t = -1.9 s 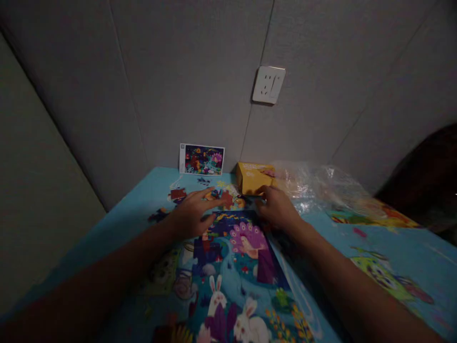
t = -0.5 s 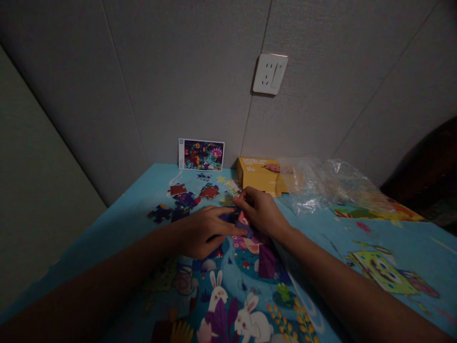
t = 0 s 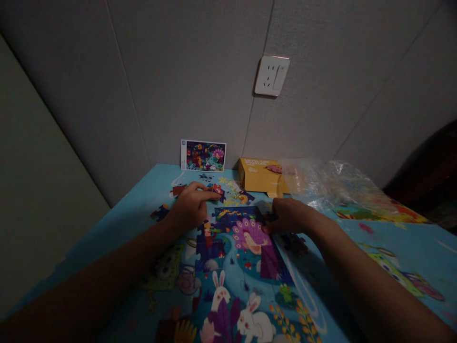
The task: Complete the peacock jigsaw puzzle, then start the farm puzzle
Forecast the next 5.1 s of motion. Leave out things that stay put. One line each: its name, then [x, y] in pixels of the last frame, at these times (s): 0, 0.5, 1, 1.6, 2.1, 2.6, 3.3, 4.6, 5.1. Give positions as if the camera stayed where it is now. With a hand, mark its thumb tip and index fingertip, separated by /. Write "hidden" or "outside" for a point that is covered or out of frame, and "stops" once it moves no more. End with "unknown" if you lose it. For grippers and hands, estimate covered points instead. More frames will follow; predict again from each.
purple puzzle piece with yellow-orange arc: [244, 198] [244, 198] [244, 198] [244, 198] [244, 198] [245, 198] [245, 197] [245, 197] [231, 213]
purple and orange puzzle piece: hidden [270, 217] [239, 214] [217, 193] [217, 194] [217, 193] hidden hidden hidden
dark blue multicoloured puzzle piece: hidden hidden hidden [297, 246] [298, 242] [237, 209] [216, 194] [218, 196] hidden
left hand: [202, 201]/[220, 197] [198, 205]/[208, 202] [218, 226]/[251, 226] [205, 205]/[223, 196] [203, 207]/[218, 201] [212, 226]/[245, 219] [202, 205]/[210, 191] [212, 212]/[213, 217] [225, 219]/[221, 221]
right hand: [266, 230]/[274, 217] [267, 229]/[278, 224] [240, 200]/[248, 214] [275, 240]/[275, 216] [287, 245]/[283, 236] [239, 204]/[241, 204] [245, 201]/[248, 200] [249, 198]/[249, 189] [236, 205]/[232, 203]

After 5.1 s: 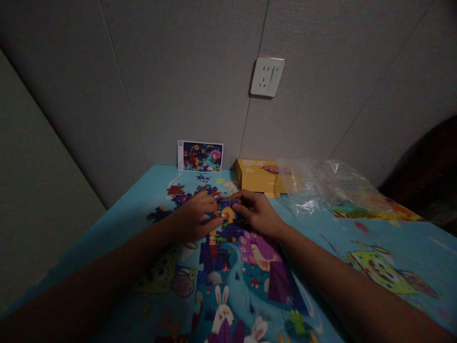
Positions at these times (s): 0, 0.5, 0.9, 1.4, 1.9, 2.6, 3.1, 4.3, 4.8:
purple puzzle piece with yellow-orange arc: [228, 213] [220, 220] [217, 222] [217, 224] [223, 230] [224, 229] [218, 228] [224, 228] [217, 211]
left hand: [221, 220]/[218, 222] [217, 211]/[221, 209] [217, 213]/[217, 213] [215, 209]/[212, 213] [216, 221]/[224, 217] [216, 218]/[219, 216] [216, 212]/[220, 211] [216, 218]/[218, 217] [215, 205]/[209, 214]
right hand: [232, 206]/[228, 203] [226, 216]/[220, 213] [227, 213]/[222, 213] [225, 218]/[236, 227] [224, 217]/[232, 226] [225, 219]/[232, 226] [223, 221]/[229, 227] [224, 217]/[228, 224] [225, 208]/[226, 214]

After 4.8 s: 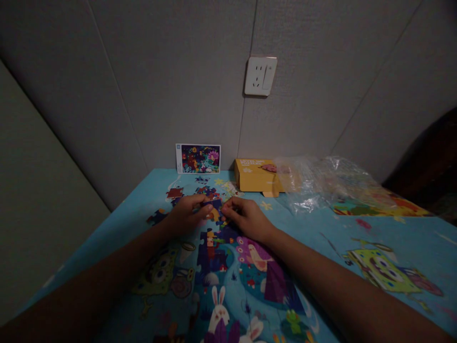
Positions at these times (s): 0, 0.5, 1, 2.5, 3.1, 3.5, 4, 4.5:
purple puzzle piece with yellow-orange arc: [215, 212] [213, 215] [210, 222] [212, 213] [207, 214] [201, 220] stops
left hand: [212, 206]/[207, 215] [207, 206]/[215, 201] [207, 211]/[212, 212] [208, 205]/[212, 202] [206, 202]/[210, 202] [195, 195]/[194, 202] [154, 180]/[157, 184] unknown
right hand: [223, 209]/[224, 215] [221, 215]/[225, 222] [223, 218]/[217, 217] [220, 218]/[226, 225] stops

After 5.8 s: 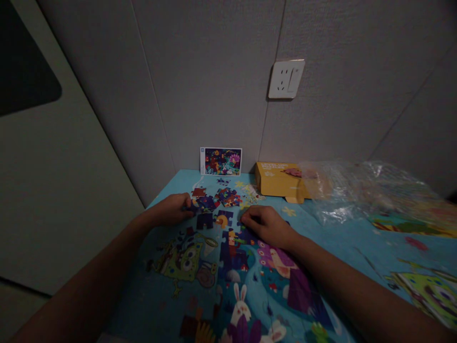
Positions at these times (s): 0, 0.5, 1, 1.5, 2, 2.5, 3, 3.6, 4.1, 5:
red-brown puzzle piece: hidden hidden hidden hidden hidden hidden hidden hidden [227, 193] [238, 197]
dark puzzle piece with red and white patch: hidden hidden hidden hidden hidden hidden [232, 198] [248, 199] [257, 203] hidden
dark blue multicoloured puzzle piece: [231, 199] [231, 199] [231, 199] [231, 199] [241, 201] [248, 205] [260, 203] hidden hidden hidden
navy puzzle piece with orange marking: [191, 206] [188, 193] [191, 194] [193, 194] stops
left hand: [191, 216]/[187, 209] [194, 194]/[195, 191] [208, 209]/[206, 201] [228, 191]/[217, 188] [232, 197]/[230, 199] [236, 201]/[234, 210] [229, 205]/[229, 190] [232, 197]/[236, 188] [225, 194]/[221, 192] [231, 197]/[232, 196]
right hand: [243, 218]/[245, 227] [242, 218]/[244, 228] [242, 218]/[244, 227] [242, 216]/[245, 226] [242, 213]/[242, 208] [244, 210]/[245, 213] [261, 203]/[265, 198] [253, 202]/[250, 197] [257, 203]/[257, 192] [248, 206]/[250, 189]

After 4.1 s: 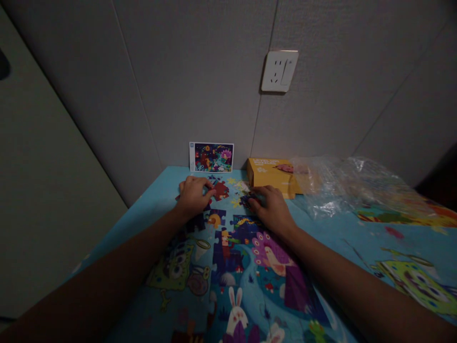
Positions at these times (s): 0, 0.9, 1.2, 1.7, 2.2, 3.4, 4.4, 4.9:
red-brown puzzle piece: [219, 191] [230, 195] [253, 195] [250, 198] hidden hidden hidden hidden
plain blue-purple puzzle piece: hidden hidden [220, 190] [220, 190] [220, 190] [226, 193] [230, 205] [228, 206]
left hand: [217, 192]/[213, 190] [223, 195]/[224, 193] [221, 195]/[212, 180] [216, 193]/[214, 191] [220, 194]/[214, 195] [224, 204]/[230, 198] [223, 204]/[220, 205] [231, 216]/[227, 203]
right hand: [250, 200]/[250, 189] [241, 203]/[242, 186] [255, 195]/[253, 187] [255, 197]/[253, 190] [252, 197]/[250, 192] [251, 201]/[246, 199] [243, 207]/[239, 205] [237, 214]/[232, 201]

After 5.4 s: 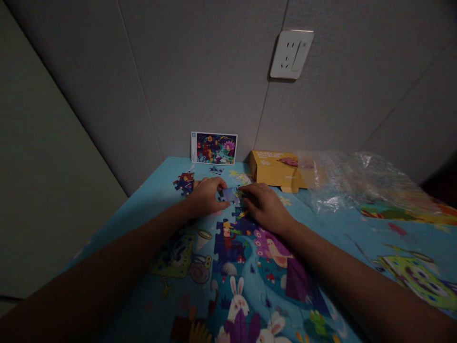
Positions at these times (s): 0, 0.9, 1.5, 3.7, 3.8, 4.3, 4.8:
plain blue-purple puzzle piece: [229, 195] [227, 207] [226, 212] stops
left hand: [228, 201]/[225, 191] [227, 213]/[221, 209] [227, 216]/[228, 202] [223, 211]/[223, 211] [221, 209]/[222, 209] [224, 230]/[222, 209] [225, 210]/[222, 207]
right hand: [245, 200]/[238, 189] [235, 211]/[231, 205] [235, 213]/[233, 211] unknown

